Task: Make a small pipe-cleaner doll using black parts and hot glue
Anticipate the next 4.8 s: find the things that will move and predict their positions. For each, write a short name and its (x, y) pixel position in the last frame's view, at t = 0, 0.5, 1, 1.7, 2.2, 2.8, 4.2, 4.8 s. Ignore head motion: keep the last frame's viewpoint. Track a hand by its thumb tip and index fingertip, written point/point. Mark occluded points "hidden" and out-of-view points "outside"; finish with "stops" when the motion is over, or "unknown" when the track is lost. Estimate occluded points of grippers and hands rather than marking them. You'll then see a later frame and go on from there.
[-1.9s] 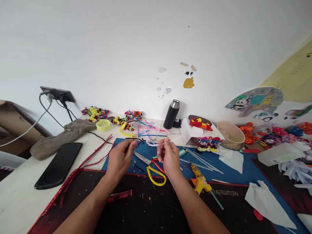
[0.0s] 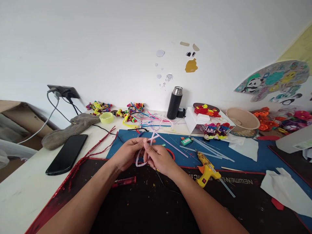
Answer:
pale pink pipe cleaner: (141, 161) (138, 154) (141, 153) (141, 151) (133, 141) (140, 144) (152, 155) (151, 155)
left hand: (150, 140)/(155, 145) (146, 136)/(144, 143) (139, 131)/(140, 134) (128, 130)/(130, 129) (122, 128)/(123, 127) (127, 130)/(129, 129) (148, 140)/(147, 139) (151, 143)/(148, 142)
right hand: (146, 141)/(145, 162) (146, 141)/(143, 153) (150, 136)/(148, 142) (147, 140)/(144, 144) (143, 147)/(141, 141) (143, 144)/(142, 139) (151, 135)/(148, 147) (150, 136)/(149, 148)

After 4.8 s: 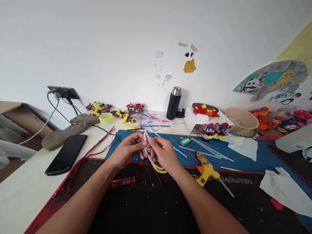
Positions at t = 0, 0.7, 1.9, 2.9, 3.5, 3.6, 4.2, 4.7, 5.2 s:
pale pink pipe cleaner: (150, 155) (147, 155) (146, 159) (137, 161) (140, 168) (144, 172) (149, 148) (146, 150) (145, 145)
left hand: (149, 143)/(147, 142) (146, 140)/(144, 141) (145, 140)/(143, 140) (147, 141)/(144, 142) (151, 148)/(148, 151) (151, 149)/(149, 153) (143, 136)/(141, 139) stops
right hand: (148, 136)/(148, 148) (146, 139)/(146, 150) (143, 142)/(144, 154) (147, 138)/(147, 142) (147, 139)/(148, 144) (146, 139)/(148, 145) (149, 136)/(147, 145) (145, 139)/(141, 151) (144, 140)/(148, 153)

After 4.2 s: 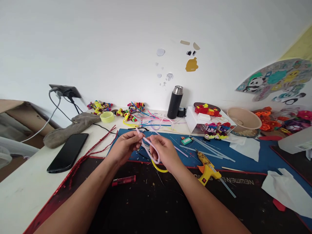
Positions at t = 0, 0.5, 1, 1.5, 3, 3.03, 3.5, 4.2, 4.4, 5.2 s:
pale pink pipe cleaner: (150, 147) (147, 149) (146, 144) (148, 147) (141, 140) (141, 140) (137, 136) stops
left hand: (144, 135)/(142, 138) (143, 136)/(142, 136) (142, 135)/(142, 136) (145, 141)/(146, 140) (135, 133)/(135, 133) (135, 133)/(135, 132) (130, 130)/(129, 129) stops
right hand: (150, 135)/(148, 144) (145, 138)/(141, 150) (145, 139)/(149, 152) (146, 142)/(151, 154) (147, 140)/(148, 152) (147, 139)/(148, 152) (150, 132)/(146, 151) (148, 139)/(150, 152) (148, 139)/(150, 151) (145, 144)/(148, 155)

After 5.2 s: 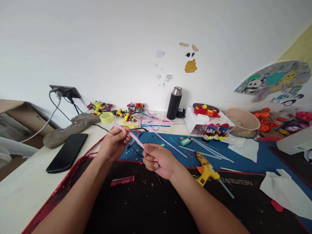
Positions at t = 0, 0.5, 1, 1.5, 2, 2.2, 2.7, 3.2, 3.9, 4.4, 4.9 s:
pale pink pipe cleaner: (134, 137) (137, 135) (137, 135) (141, 129) (147, 136) (148, 137) (148, 138) (148, 137) (146, 141) (143, 142) (143, 142)
left hand: (128, 132)/(129, 130) (133, 131)/(131, 130) (134, 131)/(132, 130) (134, 129)/(134, 128) (143, 135)/(143, 134) (144, 136)/(145, 136) (146, 138)/(147, 137) (141, 134)/(141, 134) (142, 134)/(142, 134) (144, 138)/(143, 142) (144, 138)/(142, 144)
right hand: (144, 145)/(147, 156) (148, 138)/(151, 150) (148, 137)/(151, 148) (148, 138)/(147, 141) (148, 136)/(148, 140) (149, 136)/(148, 138) (150, 135)/(150, 139) (151, 135)/(149, 138) (148, 137)/(148, 142) (143, 142)/(144, 150) (143, 142)/(145, 150)

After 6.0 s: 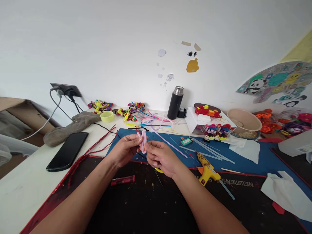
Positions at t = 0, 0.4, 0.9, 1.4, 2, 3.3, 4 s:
right hand: (144, 143)/(145, 152) (142, 145)/(143, 154) (141, 146)/(143, 155) (142, 143)/(144, 152) (140, 148)/(143, 151) (143, 144)/(144, 154) (144, 146)/(145, 153)

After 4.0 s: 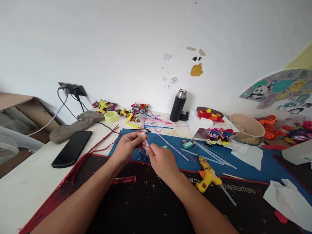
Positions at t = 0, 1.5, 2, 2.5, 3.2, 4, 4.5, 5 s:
right hand: (146, 147)/(147, 154) (145, 145)/(144, 155) (146, 144)/(143, 155) (146, 141)/(147, 155) (148, 139)/(149, 154) (149, 140)/(147, 152) (147, 142)/(145, 152) (148, 144)/(148, 156)

